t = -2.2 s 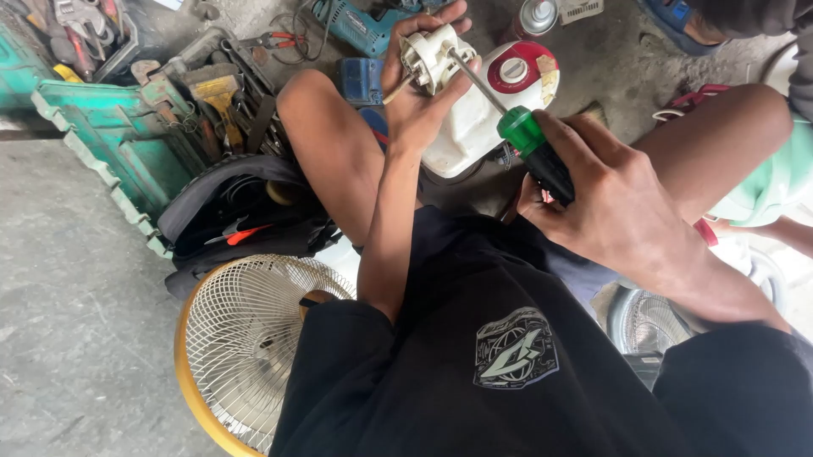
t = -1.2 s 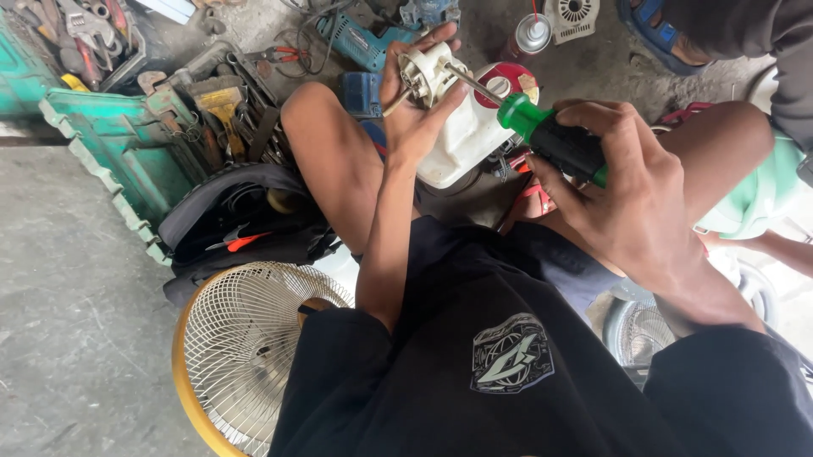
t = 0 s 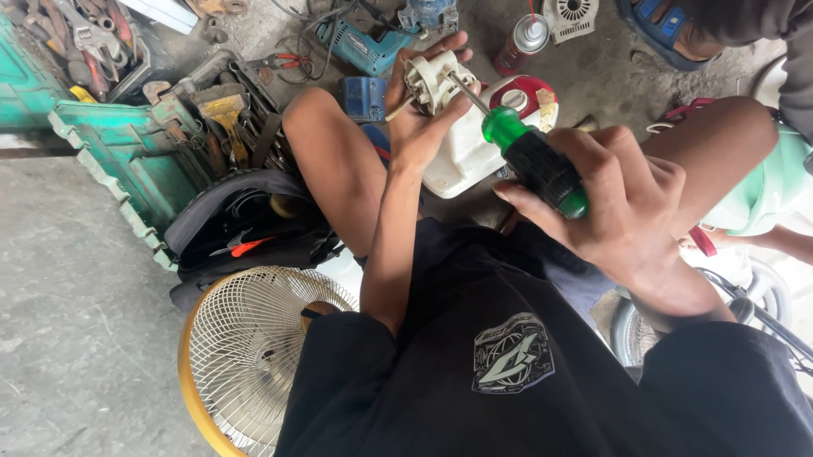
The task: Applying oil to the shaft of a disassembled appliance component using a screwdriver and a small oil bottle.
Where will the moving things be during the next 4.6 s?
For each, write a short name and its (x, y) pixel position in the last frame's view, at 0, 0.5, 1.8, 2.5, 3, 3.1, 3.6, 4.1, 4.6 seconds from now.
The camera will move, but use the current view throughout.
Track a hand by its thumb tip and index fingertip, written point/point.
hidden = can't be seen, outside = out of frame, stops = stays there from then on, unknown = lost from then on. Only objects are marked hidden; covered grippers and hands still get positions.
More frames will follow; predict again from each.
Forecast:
green and black screwdriver: (504, 128) (501, 117) (513, 98) (509, 95) (525, 94) (520, 102) (532, 112) (527, 118) (536, 109)
left hand: (470, 103)/(435, 60) (471, 103)/(437, 43) (471, 99)/(440, 54) (473, 95)/(446, 43) (472, 92)/(444, 54) (472, 92)/(446, 53) (480, 92)/(459, 57) (474, 91)/(451, 49) (479, 82)/(451, 49)
right hand: (497, 176)/(568, 124) (525, 200)/(533, 137) (536, 176)/(564, 133) (553, 158)/(559, 123) (539, 132)/(593, 76) (538, 154)/(586, 95) (535, 162)/(599, 94) (536, 162)/(590, 156) (544, 146)/(574, 109)

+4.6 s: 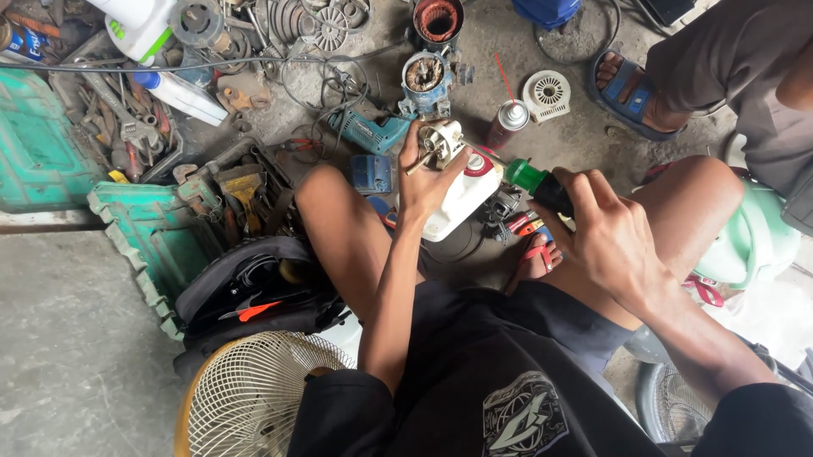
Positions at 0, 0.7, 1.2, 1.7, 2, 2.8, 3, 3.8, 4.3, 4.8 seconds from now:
green and black screwdriver: (522, 174) (528, 169) (529, 177) (525, 188) (528, 184) (523, 189) (524, 189) (526, 193) (527, 205) (524, 192)
left hand: (472, 154)/(446, 128) (470, 150)/(451, 123) (474, 151)/(455, 126) (476, 156)/(460, 129) (475, 157)/(460, 130) (479, 161)/(463, 137) stops
right hand: (533, 206)/(555, 173) (529, 191)/(550, 168) (527, 202)/(552, 178) (523, 198)/(528, 180) (526, 198)/(534, 188) (520, 202)/(513, 169) (521, 192)/(504, 185) (519, 203)/(515, 171) (530, 186)/(502, 192) (520, 190)/(518, 173)

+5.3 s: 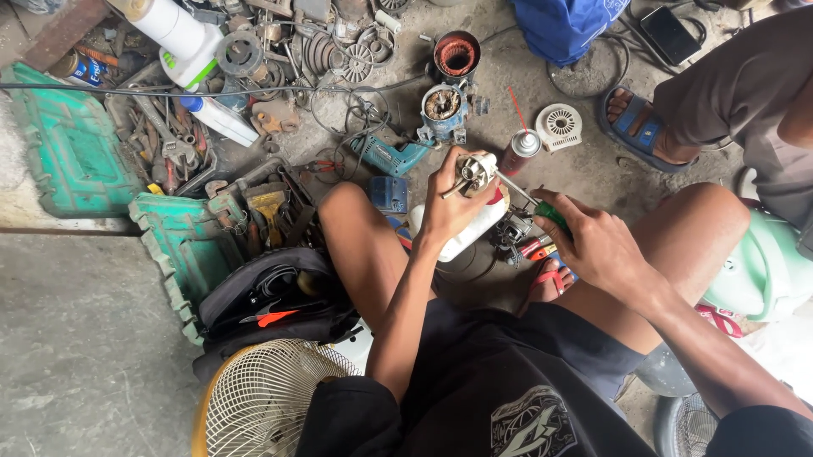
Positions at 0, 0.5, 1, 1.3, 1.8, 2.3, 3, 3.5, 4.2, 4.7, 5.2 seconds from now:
green and black screwdriver: (544, 209) (546, 212) (545, 213) (545, 214) (546, 215) (544, 216) (543, 218) (543, 216) (545, 219) (545, 225) (549, 227)
right hand: (542, 223)/(536, 197) (537, 223)/(536, 195) (537, 226)/(535, 197) (536, 226)/(535, 198) (536, 226)/(534, 198) (533, 235)/(542, 191) (530, 236)/(534, 204) (534, 226)/(528, 215) (534, 226)/(542, 205) (547, 202)/(533, 224) (532, 242)/(550, 211)

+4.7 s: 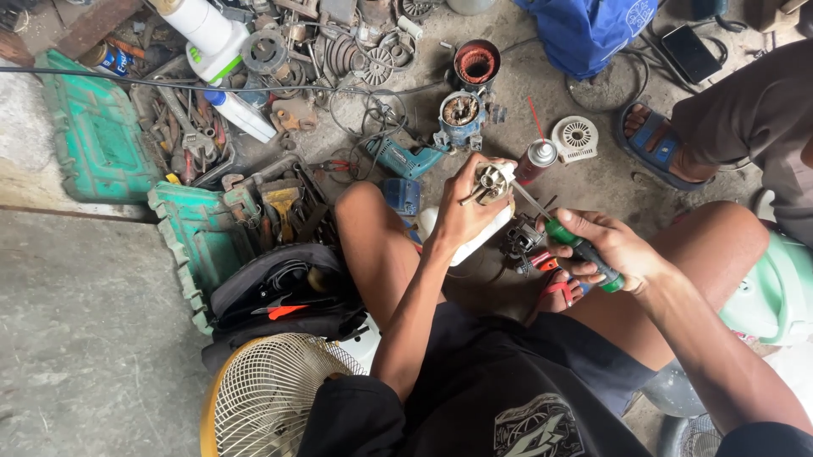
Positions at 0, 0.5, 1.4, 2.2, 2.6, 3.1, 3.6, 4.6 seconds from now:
green and black screwdriver: (560, 230) (563, 233) (564, 236) (567, 227) (563, 226) (570, 224) (567, 233) (573, 220)
right hand: (563, 206)/(548, 228) (545, 247)/(565, 216) (566, 215)/(542, 230) (558, 235)/(552, 196) (559, 225)/(546, 211) (553, 242)/(564, 211) (565, 224)/(541, 224) (571, 233)/(566, 200)

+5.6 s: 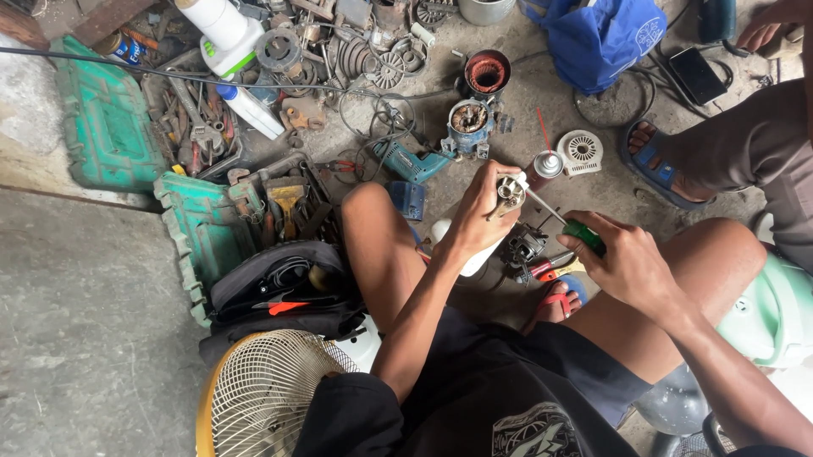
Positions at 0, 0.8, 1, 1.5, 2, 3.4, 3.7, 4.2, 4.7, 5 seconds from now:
green and black screwdriver: (575, 230) (586, 243) (613, 237) (559, 227) (559, 228) (568, 240) (566, 242) (559, 234) (565, 239) (548, 251)
white fan stand with red dial: (495, 234) (488, 224) (486, 217) (492, 225) (495, 228) (497, 229) (494, 227) (488, 226) (478, 232) (476, 227)
left hand: (515, 207)/(515, 170) (499, 191)/(478, 157) (482, 181)/(460, 148) (499, 196)/(477, 157) (507, 197)/(487, 164) (510, 201)/(499, 177) (507, 197)/(496, 175) (506, 200)/(494, 175) (504, 207)/(498, 182) (499, 206)/(498, 185)
right hand: (565, 243)/(570, 216) (595, 228)/(575, 239) (608, 262)/(596, 237) (565, 255)/(556, 210) (562, 253)/(552, 199) (576, 221)/(553, 229) (578, 213)/(555, 244) (550, 243)/(551, 214) (568, 218)/(538, 231) (553, 226)/(527, 232)

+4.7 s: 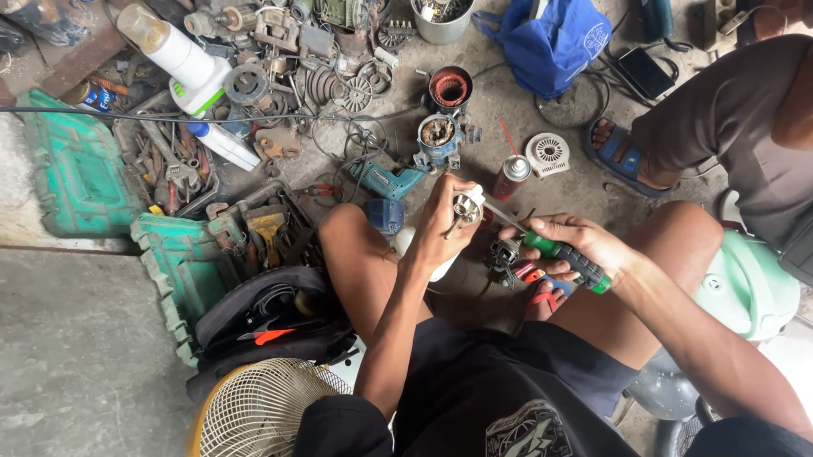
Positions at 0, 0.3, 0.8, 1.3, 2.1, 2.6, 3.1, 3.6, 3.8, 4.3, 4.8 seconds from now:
green and black screwdriver: (539, 240) (524, 253) (537, 225) (531, 229) (533, 225) (533, 222) (524, 228) (522, 232) (531, 224) (541, 218) (521, 220)
left hand: (478, 214)/(469, 191) (473, 214)/(469, 194) (477, 209)/(465, 185) (477, 206)/(466, 185) (475, 205)/(462, 184) (479, 209)/(465, 187) (477, 205)/(462, 182) (477, 205)/(460, 181) (477, 202)/(460, 177) (467, 205)/(443, 179) (472, 209)/(448, 180)
right hand: (539, 219)/(512, 235) (525, 229)/(503, 237) (538, 244)/(533, 213) (536, 237)/(542, 219) (548, 258)/(567, 218) (579, 231)/(581, 213) (545, 261)/(571, 249) (550, 275)/(566, 235) (546, 255)/(577, 234) (562, 247)/(582, 211) (543, 250)/(562, 213)

